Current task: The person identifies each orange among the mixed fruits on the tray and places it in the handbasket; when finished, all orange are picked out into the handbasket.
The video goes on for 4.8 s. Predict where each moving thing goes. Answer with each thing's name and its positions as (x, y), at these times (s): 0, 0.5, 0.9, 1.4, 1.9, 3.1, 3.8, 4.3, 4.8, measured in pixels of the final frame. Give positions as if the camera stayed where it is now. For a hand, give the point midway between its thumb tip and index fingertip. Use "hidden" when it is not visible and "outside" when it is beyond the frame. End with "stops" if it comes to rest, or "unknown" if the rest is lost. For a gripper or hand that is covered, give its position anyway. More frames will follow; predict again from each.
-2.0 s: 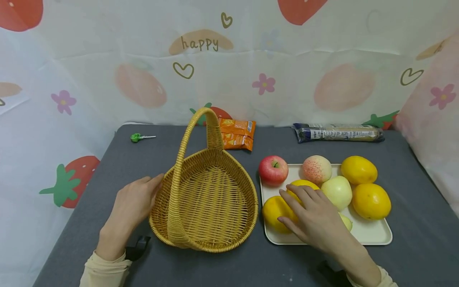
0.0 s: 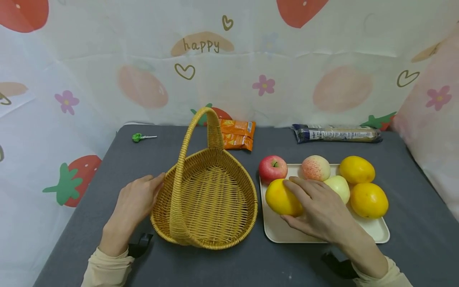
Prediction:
yellow-orange orange: (284, 198) (280, 181) (259, 187) (230, 185) (218, 188) (181, 199) (180, 210) (178, 213) (176, 213)
right hand: (278, 196) (272, 180) (252, 185) (224, 184) (214, 185) (181, 195) (180, 207) (179, 208) (177, 209)

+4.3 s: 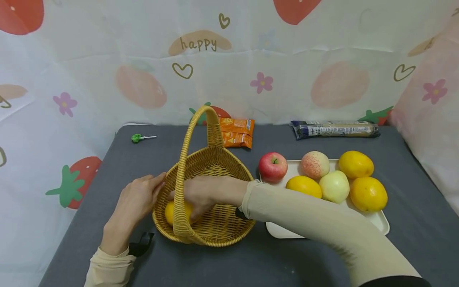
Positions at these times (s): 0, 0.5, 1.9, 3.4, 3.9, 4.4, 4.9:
yellow-orange orange: (180, 212) (178, 212) (182, 202) stops
yellow-orange orange: (356, 165) (356, 165) (356, 165) (355, 165) (357, 152) (314, 151) (267, 169)
right hand: (180, 207) (178, 208) (346, 145) (338, 157) (344, 142) (303, 142) (256, 160)

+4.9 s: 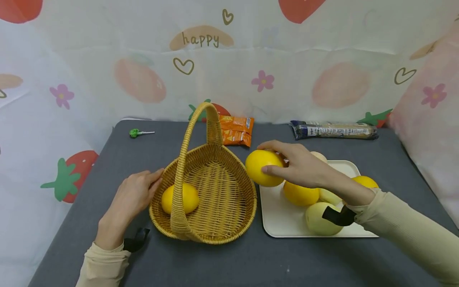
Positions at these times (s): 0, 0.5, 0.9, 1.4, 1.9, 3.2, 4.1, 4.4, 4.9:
yellow-orange orange: (265, 167) (231, 193) (216, 208) (212, 221) (212, 221) (209, 219) stops
right hand: (255, 159) (221, 184) (206, 198) (202, 211) (206, 211) (229, 191) (336, 163) (351, 171) (350, 180)

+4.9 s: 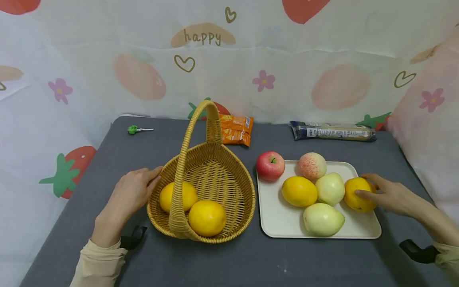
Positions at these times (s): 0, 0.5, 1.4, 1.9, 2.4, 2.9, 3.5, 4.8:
yellow-orange orange: (361, 195) (362, 198) (368, 197) (353, 169) (298, 161) (246, 162) (209, 166) (204, 168)
right hand: (348, 182) (346, 184) (347, 184) (339, 159) (285, 156) (237, 157) (205, 159) (198, 161)

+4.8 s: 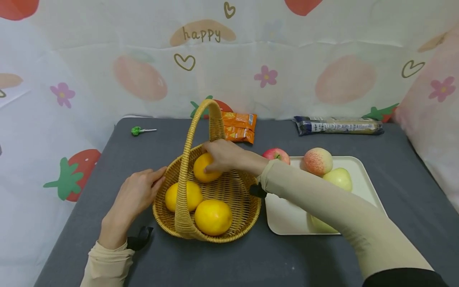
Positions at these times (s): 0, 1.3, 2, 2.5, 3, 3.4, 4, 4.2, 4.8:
right hand: (202, 160) (204, 158) (206, 154) (255, 146) (305, 161) (304, 171) (295, 181) (293, 184) (293, 185)

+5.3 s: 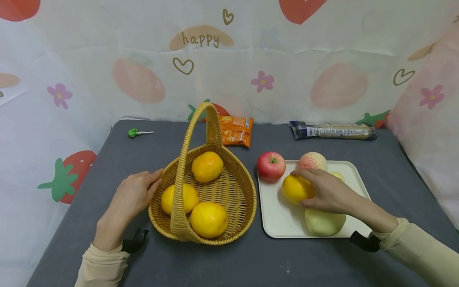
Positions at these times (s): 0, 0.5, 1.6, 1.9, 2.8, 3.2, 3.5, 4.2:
yellow-orange orange: (299, 189) (294, 176) (257, 167) (242, 170) (234, 185) (231, 193) stops
right hand: (289, 185) (283, 173) (248, 164) (235, 167) (227, 180) (225, 187) stops

